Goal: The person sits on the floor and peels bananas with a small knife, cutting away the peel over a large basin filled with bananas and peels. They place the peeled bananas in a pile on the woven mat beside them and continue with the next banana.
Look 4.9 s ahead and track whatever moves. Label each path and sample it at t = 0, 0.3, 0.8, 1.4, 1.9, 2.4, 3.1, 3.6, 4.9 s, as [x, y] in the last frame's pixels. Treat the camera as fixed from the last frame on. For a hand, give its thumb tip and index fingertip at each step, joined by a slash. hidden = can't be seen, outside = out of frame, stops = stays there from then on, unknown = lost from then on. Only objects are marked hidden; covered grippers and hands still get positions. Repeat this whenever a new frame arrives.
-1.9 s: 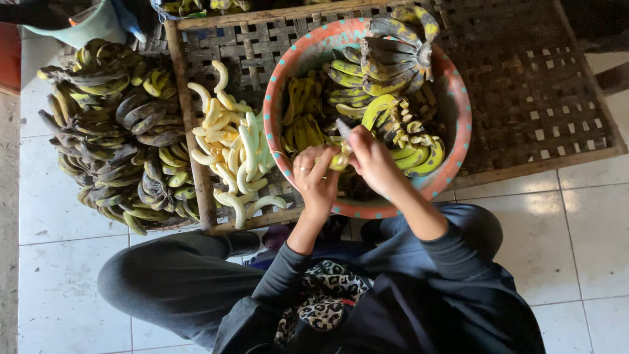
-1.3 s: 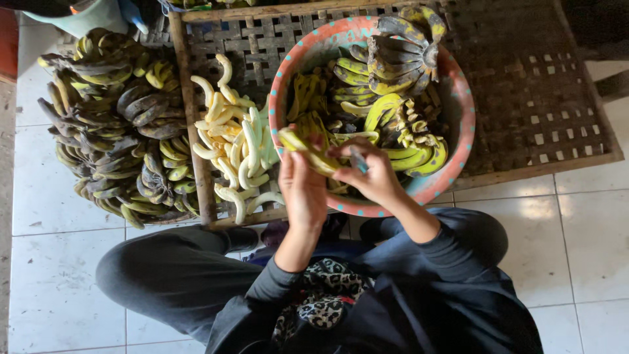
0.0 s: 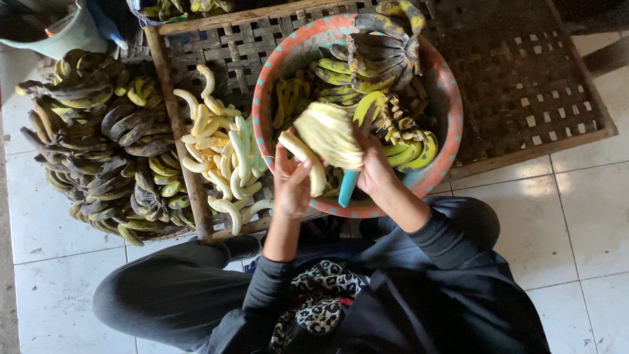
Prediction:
small knife with teal handle: [358, 152] [341, 154] [356, 151] [376, 147] [356, 135] [361, 142] [365, 150] [393, 132] hidden
single banana: [308, 159] [220, 157] [185, 204] [185, 204] hidden hidden hidden hidden hidden
banana bunch with cut stubs: [402, 128] [402, 128] [402, 124] [391, 127] [378, 116] [378, 116] [378, 116] [374, 119] [361, 120]
banana peel: [331, 135] [324, 170] [334, 173] hidden hidden hidden hidden hidden hidden
left hand: [310, 161]/[289, 129] [236, 158]/[201, 141] [265, 152]/[258, 137] [376, 159]/[367, 143] [366, 154]/[350, 137] [112, 225]/[121, 229] [218, 221]/[222, 228] [221, 228]/[225, 237] [315, 185]/[314, 171]
right hand: [359, 125]/[346, 133] [341, 161]/[347, 158] [374, 144]/[377, 136] [363, 159]/[359, 147] [360, 148]/[364, 131] [354, 152]/[359, 145] [371, 177]/[372, 159] [390, 156]/[391, 140] [355, 135]/[372, 116]

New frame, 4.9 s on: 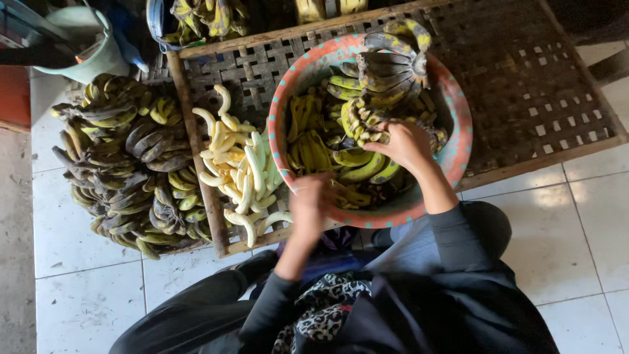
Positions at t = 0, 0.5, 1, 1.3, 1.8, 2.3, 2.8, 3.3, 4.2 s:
small knife with teal handle: hidden [411, 133] [415, 153] [421, 147] [464, 123] hidden hidden hidden hidden
single banana: hidden hidden [396, 142] [400, 140] [437, 131] [341, 142] [336, 146] [325, 159] [334, 167]
banana bunch with cut stubs: [371, 133] [379, 135] [388, 139] [389, 138] [389, 136] [376, 132] stops
left hand: [327, 197]/[327, 183] [373, 142]/[373, 128] [386, 152]/[379, 126] [383, 149]/[383, 132] [380, 142]/[388, 126] [340, 132]/[346, 129] [340, 140]/[341, 135] [331, 156]/[330, 142] [331, 176]/[334, 142]
right hand: [365, 147]/[382, 129] [394, 152]/[406, 129] [404, 153]/[397, 133] [406, 147]/[398, 129] [437, 127]/[431, 111] [377, 153]/[386, 129] [357, 165]/[364, 148] [408, 130]/[404, 122] [357, 172]/[347, 159]

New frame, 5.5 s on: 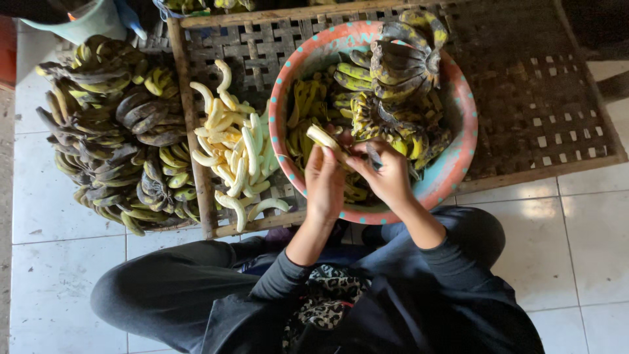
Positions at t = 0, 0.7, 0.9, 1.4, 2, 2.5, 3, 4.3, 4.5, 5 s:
small knife with teal handle: hidden [386, 150] [407, 144] [359, 164] [410, 142] [442, 129] [420, 158] hidden hidden [365, 151]
single banana: [327, 144] [338, 154] [321, 149] [342, 169] [226, 154] stops
single banana: hidden hidden hidden hidden hidden hidden hidden [346, 129] [359, 145] [347, 142]
banana bunch with cut stubs: [381, 124] [381, 124] [381, 124] [381, 124] [381, 124] [384, 128] [383, 131] [351, 145] [344, 143] [345, 153]
banana peel: hidden [361, 145] [371, 133] hidden hidden hidden hidden hidden hidden hidden
left hand: [326, 147]/[331, 126] [347, 157]/[345, 138] [323, 145]/[311, 132] [339, 159]/[339, 143] [219, 145]/[205, 135] [304, 146]/[297, 132] [394, 152]/[420, 136] [351, 146]/[332, 126] [361, 157]/[348, 142] [342, 143]/[344, 122]
right hand: [352, 160]/[357, 151] [374, 131]/[369, 140] [391, 128]/[385, 133] [338, 157]/[341, 145] [411, 129]/[417, 125] [422, 131]/[424, 137] [421, 120]/[413, 131] [381, 140]/[393, 113] [379, 148]/[383, 126] [374, 141]/[363, 145]

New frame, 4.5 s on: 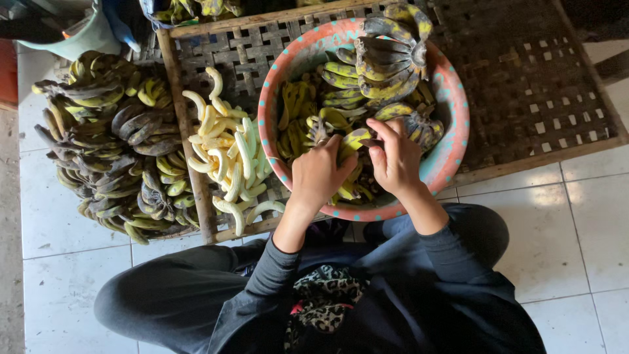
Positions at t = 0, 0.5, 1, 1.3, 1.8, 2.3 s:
small knife with teal handle: hidden [358, 149] [424, 135] [360, 146] [371, 141] hidden
single banana: [352, 144] [339, 141] [268, 136] [315, 146] [264, 133] [326, 148]
left hand: [354, 155]/[341, 141] [335, 142]/[335, 121] [271, 140]/[267, 121] [330, 149]/[317, 128] [262, 138]/[249, 103] [321, 151]/[312, 123]
right hand: [371, 145]/[373, 123] [366, 138]/[357, 143] [437, 106]/[408, 116] [350, 158]/[350, 138] [343, 149]/[346, 138] [333, 160]/[342, 142]

